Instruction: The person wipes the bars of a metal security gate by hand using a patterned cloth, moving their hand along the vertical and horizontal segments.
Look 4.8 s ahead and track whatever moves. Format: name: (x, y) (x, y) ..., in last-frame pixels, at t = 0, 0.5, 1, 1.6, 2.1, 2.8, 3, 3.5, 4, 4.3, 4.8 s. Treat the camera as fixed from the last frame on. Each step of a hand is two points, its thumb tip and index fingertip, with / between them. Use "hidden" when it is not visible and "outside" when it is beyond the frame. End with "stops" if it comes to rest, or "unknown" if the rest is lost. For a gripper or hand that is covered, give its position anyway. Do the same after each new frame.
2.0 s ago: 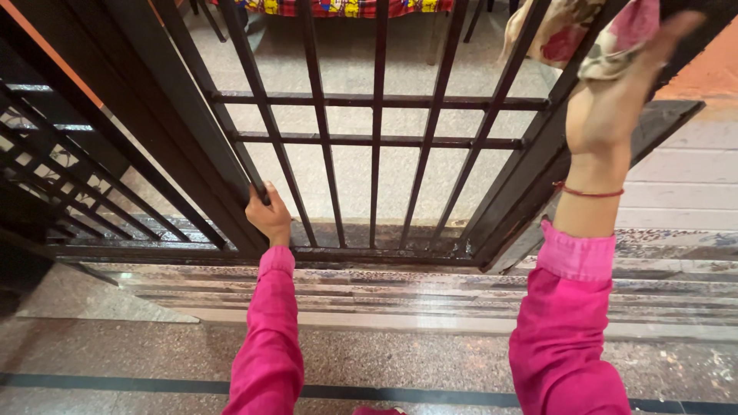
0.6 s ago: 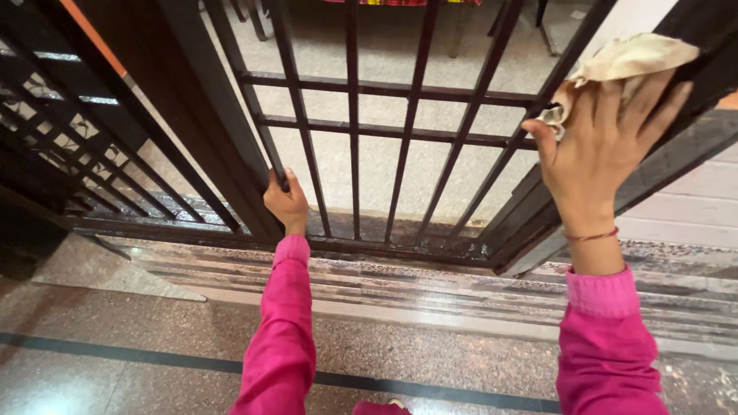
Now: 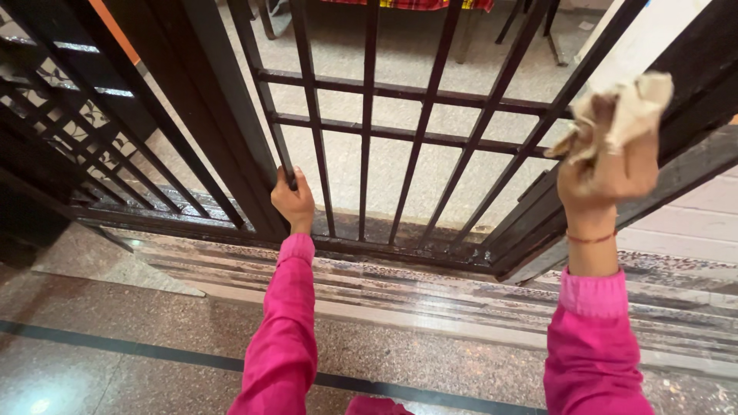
cream floral-patterned cloth: (617, 113) (574, 111) (577, 112) (582, 83) (586, 63) (599, 43) (558, 92) (551, 65) (494, 107) (563, 41) (510, 71)
left hand: (295, 166)/(293, 166) (297, 166)/(292, 164) (298, 167)/(293, 164) (297, 168)/(294, 165) (295, 167)/(293, 166) (297, 166)/(295, 165) (297, 165)/(294, 164) (302, 172)/(307, 176) (303, 178)/(311, 184) (310, 182)/(315, 187) (311, 182)/(316, 187)
right hand: (583, 115)/(604, 87) (552, 112)/(556, 109) (598, 86)/(600, 68) (615, 58)/(606, 27) (560, 44)/(574, 61) (601, 29)/outside (557, 75)/(571, 63) (543, 58)/(560, 47) (469, 105)/(485, 100) (559, 12)/(572, 25) (526, 59)/(536, 43)

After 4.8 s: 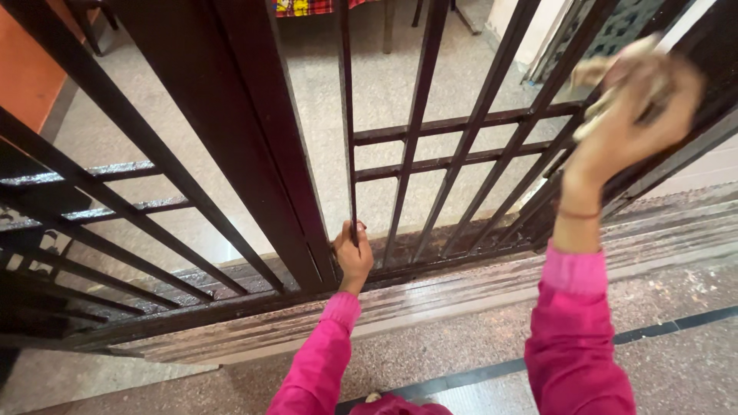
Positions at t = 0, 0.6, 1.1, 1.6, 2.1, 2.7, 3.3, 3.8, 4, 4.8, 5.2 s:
cream floral-patterned cloth: (623, 78) (632, 81) (603, 87) (655, 51) (586, 101) (565, 102) (551, 102) (561, 79) (551, 83) (550, 113) (530, 47)
right hand: (647, 65)/(648, 47) (698, 66)/(646, 62) (681, 53)/(634, 33) (649, 19)/(670, 1) (551, 106)/(556, 97) (531, 95)/(550, 83) (557, 85)/(571, 69) (535, 67)/(544, 66) (529, 86)/(538, 82) (533, 111)/(547, 103) (495, 30)/(515, 14)

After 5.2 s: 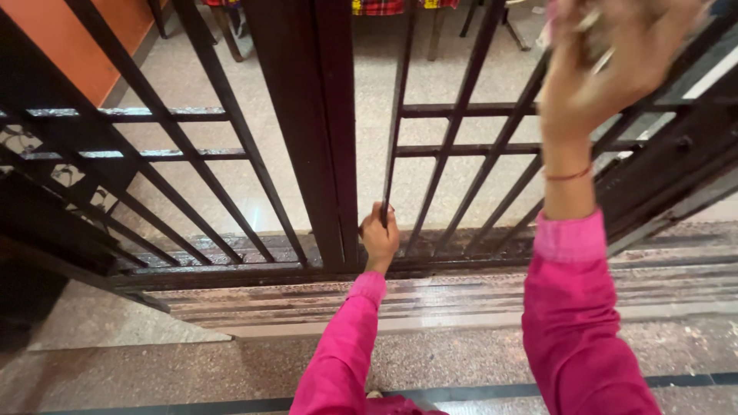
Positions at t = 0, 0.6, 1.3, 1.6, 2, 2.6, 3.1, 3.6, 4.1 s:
cream floral-patterned cloth: (590, 35) (538, 89) (555, 36) (532, 85) (528, 75) (511, 55) (464, 43) (475, 2) (489, 34)
right hand: (558, 16)/outside (520, 81)/(536, 81) outside (602, 33)/(558, 29) (590, 38)/(550, 32) (451, 83)/(468, 38) (461, 80)/(506, 34) (470, 28)/outside (478, 76)/(482, 42)

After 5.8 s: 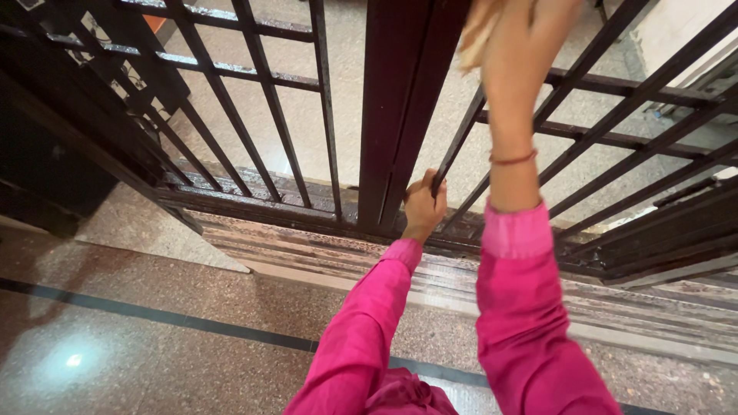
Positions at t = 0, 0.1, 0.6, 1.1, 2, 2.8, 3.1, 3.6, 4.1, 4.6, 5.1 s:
cream floral-patterned cloth: (480, 29) (485, 24) (512, 121) (683, 278) outside outside (641, 283) outside (704, 196) (635, 183) (666, 177)
left hand: (443, 181)/(441, 179) (443, 181)/(440, 179) (446, 182)/(444, 182) (447, 184)/(447, 184) (453, 187)/(453, 191) (452, 181)/(452, 185) (450, 178)/(451, 182) (438, 173)/(438, 179) (437, 175)/(438, 179) (433, 174)/(434, 178) (428, 173)/(428, 177)
right hand: outside (519, 5)/outside (488, 168)/(507, 128) (730, 304)/(709, 266) outside (718, 248)/(735, 231) (693, 295)/(676, 275) outside (717, 207)/(729, 179) (670, 213)/(656, 185) (730, 196)/(698, 166)

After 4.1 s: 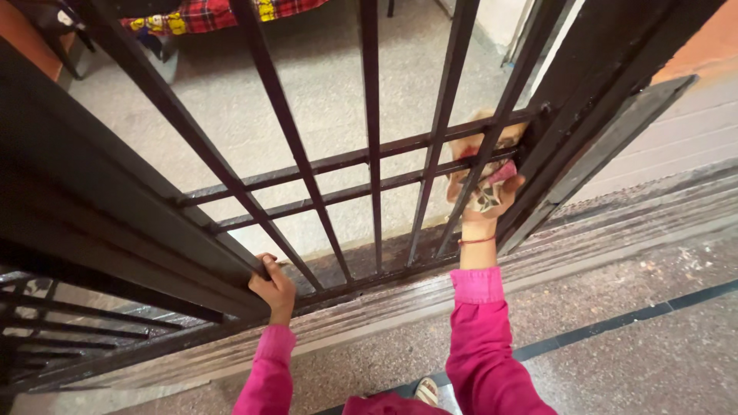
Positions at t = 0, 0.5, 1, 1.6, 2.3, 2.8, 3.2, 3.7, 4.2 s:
cream floral-patterned cloth: (484, 171) (442, 175) (447, 171) (430, 258) (378, 188) (407, 181) (363, 191) (412, 234) (311, 205)
right hand: (495, 177)/(494, 149) (477, 189)/(459, 169) (493, 168)/(465, 151) (436, 266)/(429, 251) (407, 222)/(375, 169) (426, 199)/(406, 191) (401, 183)/(371, 188) (407, 257)/(416, 238) (328, 236)/(313, 219)

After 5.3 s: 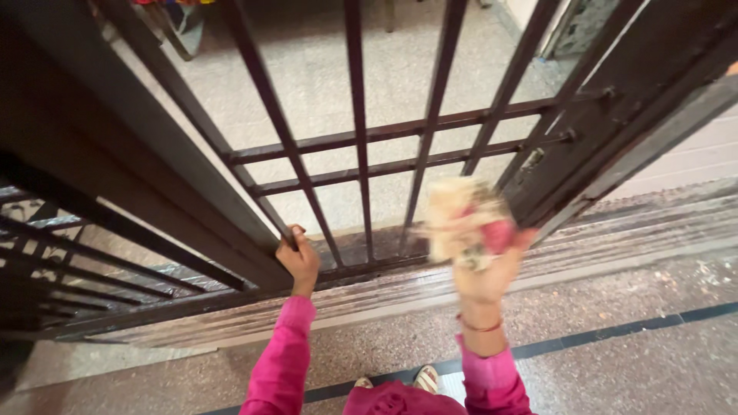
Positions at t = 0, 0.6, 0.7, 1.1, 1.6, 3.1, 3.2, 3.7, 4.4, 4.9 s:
cream floral-patterned cloth: (468, 221) (562, 130) (558, 135) (547, 142) (510, 186) (515, 183) (493, 193) (447, 132) (449, 150) (467, 186)
right hand: (532, 230)/(497, 197) (661, 110)/(571, 96) (649, 98)/(549, 109) (615, 134)/(566, 111) (578, 173)/(522, 154) (537, 191)/(522, 160) (510, 200)/(508, 171) (516, 118)/(439, 111) (523, 125)/(444, 118) (488, 212)/(469, 180)

